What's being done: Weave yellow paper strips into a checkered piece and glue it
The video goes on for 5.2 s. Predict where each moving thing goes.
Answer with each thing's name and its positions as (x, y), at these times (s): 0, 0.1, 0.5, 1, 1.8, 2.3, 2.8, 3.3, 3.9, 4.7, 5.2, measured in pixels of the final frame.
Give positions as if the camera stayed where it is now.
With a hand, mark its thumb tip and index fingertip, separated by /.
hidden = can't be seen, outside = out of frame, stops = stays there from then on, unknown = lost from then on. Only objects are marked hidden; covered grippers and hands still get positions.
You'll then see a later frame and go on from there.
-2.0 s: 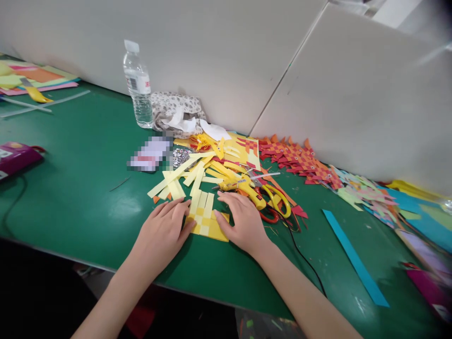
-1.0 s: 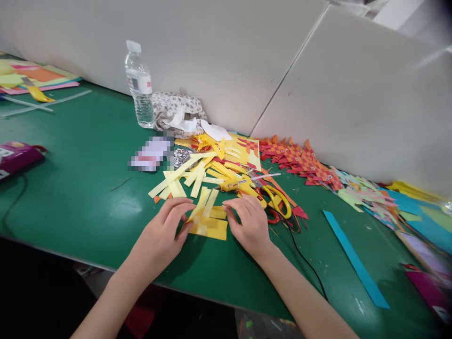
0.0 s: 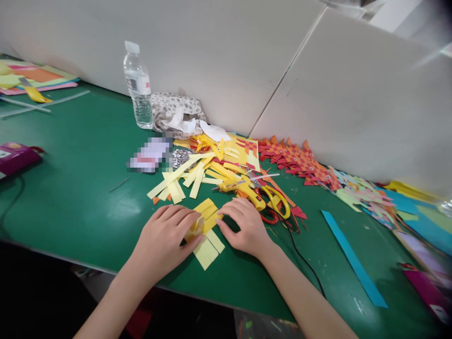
yellow hot glue gun: (246, 189) (246, 189) (246, 189) (246, 189) (246, 189) (246, 189) (246, 189) (245, 188) (232, 193) stops
left hand: (200, 231)/(201, 218) (199, 230)/(200, 218) (198, 230)/(202, 220) (198, 230)/(202, 223) (197, 234)/(207, 228) (198, 235)/(205, 229) (198, 235)/(201, 234) stops
right hand: (220, 220)/(218, 216) (216, 225)/(215, 219) (217, 222)/(208, 221) (214, 225)/(207, 222) (216, 218)/(216, 210) (215, 221)/(211, 210) (220, 229)/(210, 207) (240, 196)/(249, 185) (237, 202)/(248, 187) (240, 202)/(247, 192) (247, 201)/(249, 198)

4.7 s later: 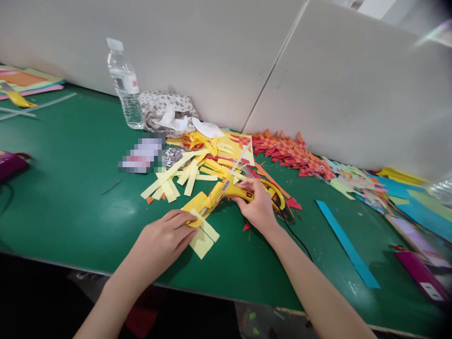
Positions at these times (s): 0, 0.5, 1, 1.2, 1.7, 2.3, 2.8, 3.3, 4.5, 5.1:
right hand: (236, 196)/(241, 186) (242, 195)/(243, 192) (243, 197)/(242, 194) (242, 197)/(241, 194) (244, 196)/(243, 196) (244, 197)/(243, 200) (236, 200)/(243, 197) (243, 197)/(245, 200) stops

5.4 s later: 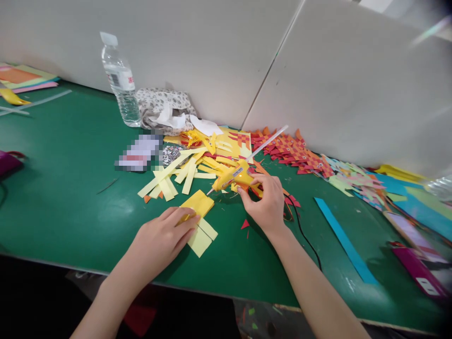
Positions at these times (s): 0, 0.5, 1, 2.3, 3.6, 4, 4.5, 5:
yellow hot glue gun: (235, 176) (244, 173) (241, 180) (241, 180) (244, 172) (224, 172) (243, 178) (245, 177)
left hand: (191, 229)/(200, 219) (192, 229)/(201, 215) (192, 228)/(198, 215) (192, 229)/(199, 213) (251, 190)/(249, 187) (239, 180)/(238, 178) (255, 189)/(255, 188) (256, 189)/(257, 189)
right hand: (243, 189)/(252, 186) (246, 185)/(258, 181) (212, 219)/(204, 211) (218, 214)/(213, 210) (249, 186)/(256, 183) (271, 181)/(266, 164) (290, 172)/(284, 173) (295, 172)/(283, 177)

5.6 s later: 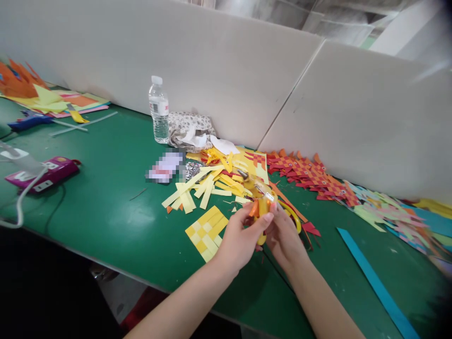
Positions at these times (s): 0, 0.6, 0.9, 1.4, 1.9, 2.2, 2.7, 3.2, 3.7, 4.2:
yellow hot glue gun: (262, 199) (263, 201) (267, 198) (267, 198) (253, 206) (251, 208) (240, 213) (239, 214) stops
left hand: (273, 212)/(269, 208) (262, 246)/(256, 210) (202, 221)/(202, 218) (206, 213)/(203, 216) (197, 217)/(196, 221) (195, 222)/(193, 227) (195, 228)/(193, 229) stops
right hand: (273, 204)/(261, 199) (274, 200)/(262, 199) (278, 198)/(266, 199) (277, 199)/(266, 200) (262, 205)/(259, 200) (257, 208)/(255, 202) (246, 215)/(249, 209) stops

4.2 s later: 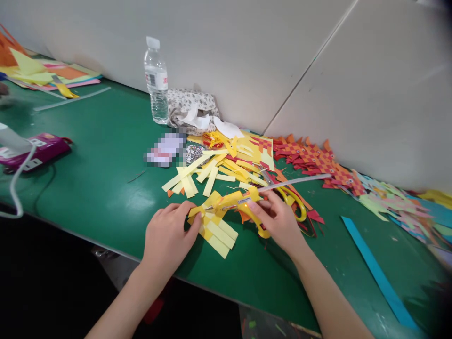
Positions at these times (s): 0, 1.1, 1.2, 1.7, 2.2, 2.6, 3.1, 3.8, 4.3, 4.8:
yellow hot glue gun: (242, 202) (270, 186) (271, 185) (271, 186) (271, 187) (271, 186) (273, 187) (257, 203) (246, 207) (253, 205)
left hand: (197, 213)/(195, 215) (207, 220)/(205, 213) (208, 223)/(208, 209) (208, 224)/(208, 209) (208, 223)/(208, 209) (209, 214)/(209, 203) (225, 234)/(215, 224) (204, 211)/(202, 217) stops
right hand: (250, 203)/(253, 195) (279, 188)/(279, 184) (280, 188)/(279, 184) (279, 188)/(279, 184) (281, 188)/(280, 186) (281, 187)/(281, 183) (275, 192)/(277, 184) (261, 220)/(258, 194) (254, 221)/(250, 195) (255, 219)/(253, 193)

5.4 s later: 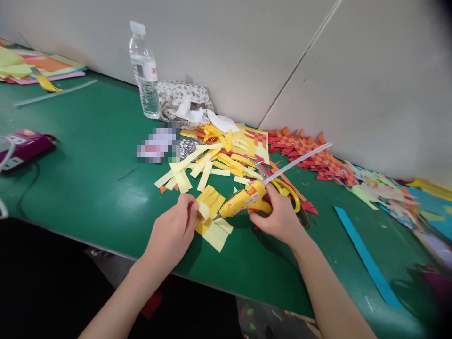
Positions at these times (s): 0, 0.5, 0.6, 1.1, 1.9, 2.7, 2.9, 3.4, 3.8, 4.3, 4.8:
yellow checkered woven paper piece: (210, 218) (210, 219) (210, 219) (210, 219) (210, 218) (211, 218) (210, 219) (209, 217) (206, 215) (218, 173) (236, 149)
yellow hot glue gun: (249, 198) (241, 201) (244, 200) (241, 200) (261, 183) (282, 173) (303, 170) (290, 169) (285, 170) stops
scissors with red and yellow handles: (280, 191) (280, 191) (280, 191) (280, 191) (280, 191) (280, 191) (280, 191) (280, 191) (280, 191) (280, 185) (306, 178)
left hand: (196, 204)/(195, 211) (196, 205)/(194, 211) (196, 204)/(195, 211) (196, 204)/(194, 211) (205, 219)/(202, 216) (207, 218)/(203, 216) (208, 219)/(203, 216) (205, 214)/(190, 208) (204, 207)/(195, 202) (219, 180)/(214, 168) (243, 155)/(235, 150)
right hand: (250, 211)/(248, 185) (246, 214)/(244, 190) (247, 213)/(245, 190) (247, 213)/(246, 187) (259, 193)/(269, 179) (277, 181)/(296, 169) (293, 176)/(313, 170) (284, 172)/(299, 168) (281, 172)/(293, 167) (280, 202)/(281, 190) (276, 184)/(289, 182)

